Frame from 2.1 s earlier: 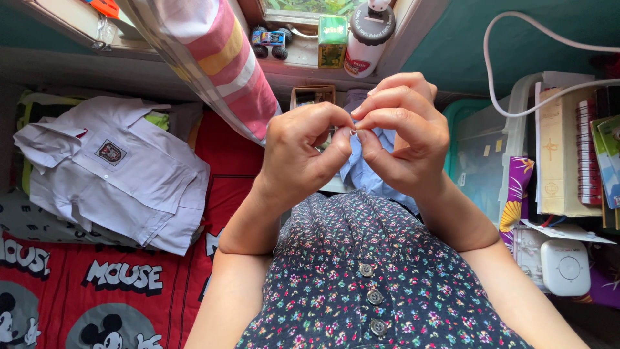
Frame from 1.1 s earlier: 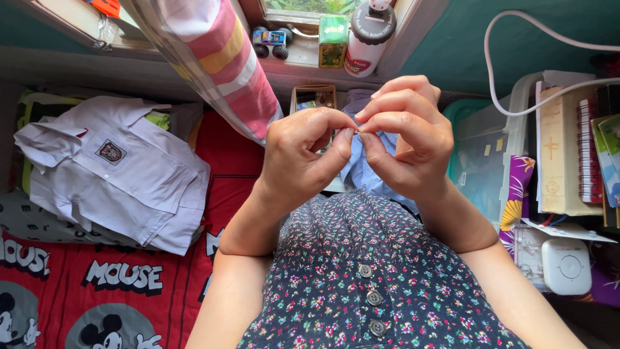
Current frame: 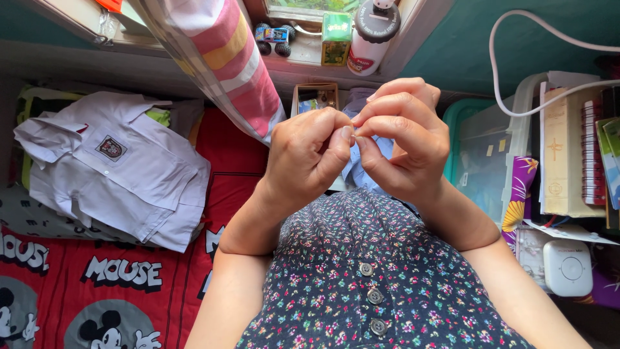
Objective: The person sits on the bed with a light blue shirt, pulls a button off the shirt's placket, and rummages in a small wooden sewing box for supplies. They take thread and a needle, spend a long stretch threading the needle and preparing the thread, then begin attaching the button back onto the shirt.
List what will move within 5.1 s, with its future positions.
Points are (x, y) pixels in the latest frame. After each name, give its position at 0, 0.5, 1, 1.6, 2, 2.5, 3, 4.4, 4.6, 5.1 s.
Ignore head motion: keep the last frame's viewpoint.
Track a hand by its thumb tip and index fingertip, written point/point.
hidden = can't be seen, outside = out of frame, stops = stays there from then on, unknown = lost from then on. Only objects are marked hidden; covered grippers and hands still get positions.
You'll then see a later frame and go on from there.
left hand: (347, 128)/(346, 132) (344, 128)/(345, 131) (346, 130)/(347, 132) (346, 131)/(343, 133) (344, 131)/(343, 134) (374, 160)/(369, 154) (378, 214)/(376, 211) (318, 183)/(318, 174) (319, 185)/(318, 170) (318, 186)/(315, 181)
right hand: (357, 134)/(362, 130) (356, 134)/(360, 131) (360, 135)/(363, 131) (360, 136)/(364, 133) (359, 136)/(364, 132) (361, 127)/(336, 139) (394, 115)/(385, 121) (509, 185)/(522, 202) (494, 185)/(507, 199) (389, 183)/(403, 186)

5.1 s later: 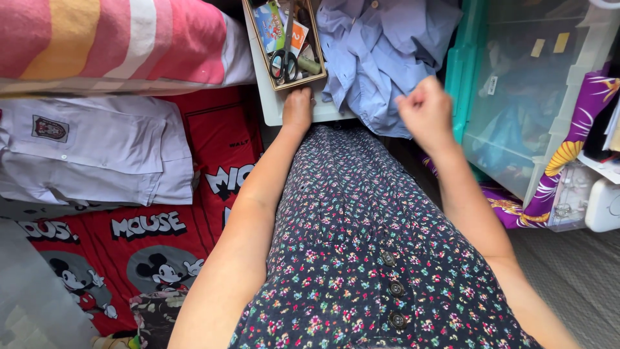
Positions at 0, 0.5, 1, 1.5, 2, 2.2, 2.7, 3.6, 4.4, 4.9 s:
light blue shirt: (382, 56) (383, 56) (385, 60) (392, 64) (395, 67) (397, 70) (390, 66) (382, 60) (380, 60) (383, 52)
left hand: (314, 101)/(308, 96) (338, 126)/(332, 122) (366, 118)/(362, 114) (353, 86)/(354, 85) (361, 68)/(358, 65) (379, 56)/(372, 54) (375, 52)/(371, 51) (340, 90)/(332, 88) (366, 85)/(355, 71) (363, 92)/(357, 84)
right hand: (397, 96)/(416, 98) (373, 94)/(395, 88) (408, 46)/(426, 51) (408, 112)/(423, 100) (429, 105)/(434, 97) (425, 85)/(435, 85) (408, 60)/(434, 58) (410, 60)/(436, 58) (380, 85)/(408, 80) (374, 87)/(391, 80)

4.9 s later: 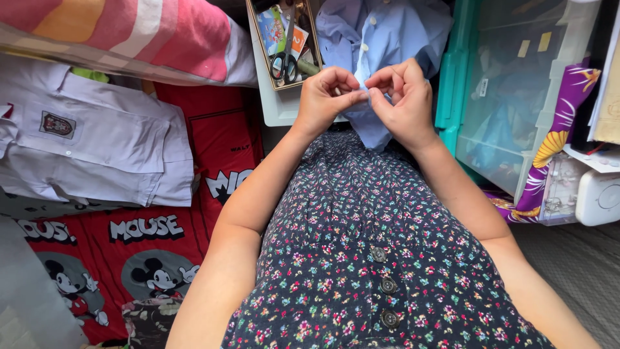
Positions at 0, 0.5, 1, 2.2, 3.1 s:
small white button: hidden (344, 85) hidden hidden (340, 109)
left hand: (361, 93)/(355, 85) (336, 58)/(358, 61) (343, 74)/(356, 71) (336, 102)/(330, 82) (328, 102)/(345, 84)
right hand: (371, 88)/(387, 81) (367, 84)/(386, 86) (343, 97)/(350, 94) (353, 99)/(377, 97) (346, 109)/(356, 105)

